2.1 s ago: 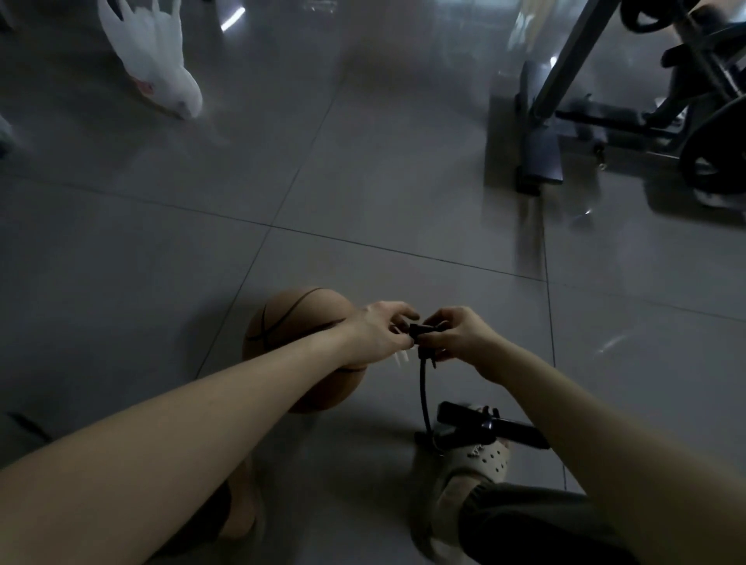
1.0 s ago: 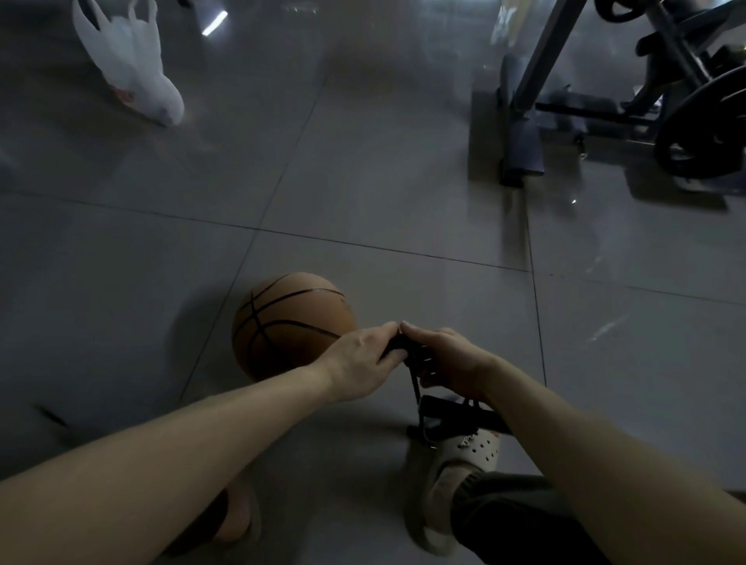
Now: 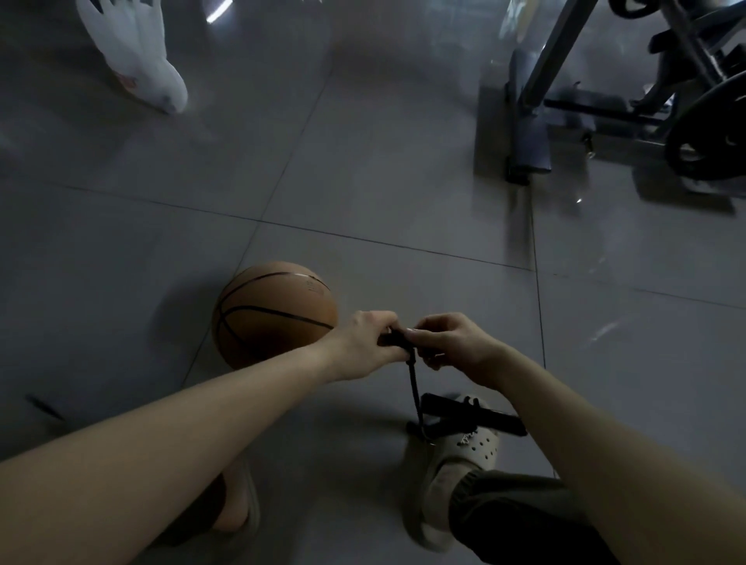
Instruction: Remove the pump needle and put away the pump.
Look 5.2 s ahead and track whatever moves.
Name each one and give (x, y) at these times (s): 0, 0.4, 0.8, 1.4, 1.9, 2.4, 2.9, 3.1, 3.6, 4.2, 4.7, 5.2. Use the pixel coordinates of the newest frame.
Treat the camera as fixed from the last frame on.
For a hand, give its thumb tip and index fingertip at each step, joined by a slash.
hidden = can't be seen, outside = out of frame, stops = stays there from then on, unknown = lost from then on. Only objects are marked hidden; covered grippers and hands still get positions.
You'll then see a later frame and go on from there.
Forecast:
small metal inflation needle: hidden (390, 335) (374, 320) (391, 330) (390, 314) (384, 290) (378, 309) (378, 312) (380, 312) (386, 323) (396, 315) hidden
left hand: (409, 350)/(405, 340) (393, 328)/(392, 332) (373, 322)/(376, 325) (389, 332)/(394, 335) (385, 318)/(390, 322) (386, 298)/(384, 305) (380, 316)/(382, 320) (380, 320)/(382, 324) (382, 318)/(383, 322) (387, 327)/(390, 335) (394, 311)/(400, 311) (401, 324)/(401, 321)
right hand: (404, 333)/(406, 344) (416, 328)/(411, 337) (428, 326)/(424, 334) (428, 328)/(416, 331) (385, 332)/(402, 341) (394, 332)/(395, 347) (388, 342)/(386, 354) (392, 341)/(382, 346) (395, 341)/(386, 346) (388, 335)/(395, 358) (397, 331)/(395, 346) (406, 329)/(407, 345)

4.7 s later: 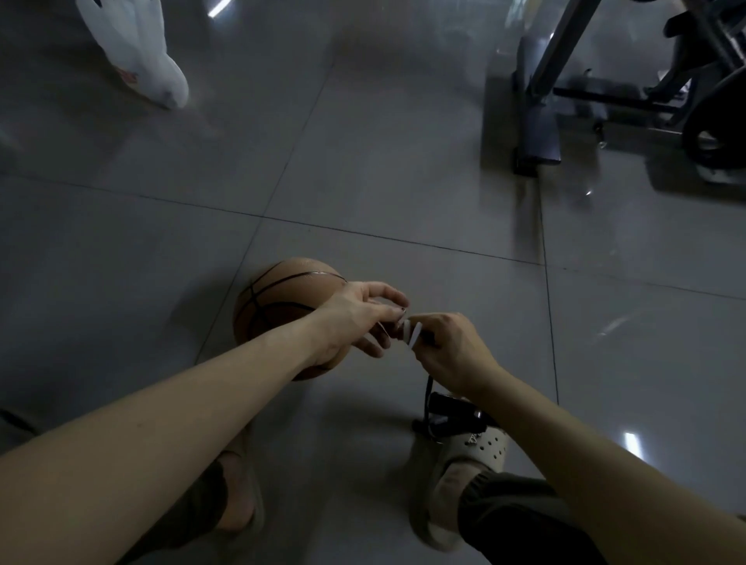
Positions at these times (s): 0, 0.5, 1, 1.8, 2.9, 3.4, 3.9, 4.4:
black hand pump with hose: (452, 417) (457, 420) (447, 426) (431, 409) (422, 366) (527, 334) (635, 310) (688, 434)
left hand: (400, 310)/(405, 310) (407, 323)/(407, 320) (395, 337)/(425, 337) (429, 355)/(419, 357) (453, 282)/(446, 296) (536, 207)/(550, 195) (668, 300)/(684, 251) (692, 386)/(676, 382)
right hand: (403, 331)/(401, 346) (412, 329)/(413, 345) (462, 430)/(465, 418) (424, 401)/(422, 379) (430, 337)/(433, 303) (567, 264)/(568, 242) outside (676, 424)/(665, 407)

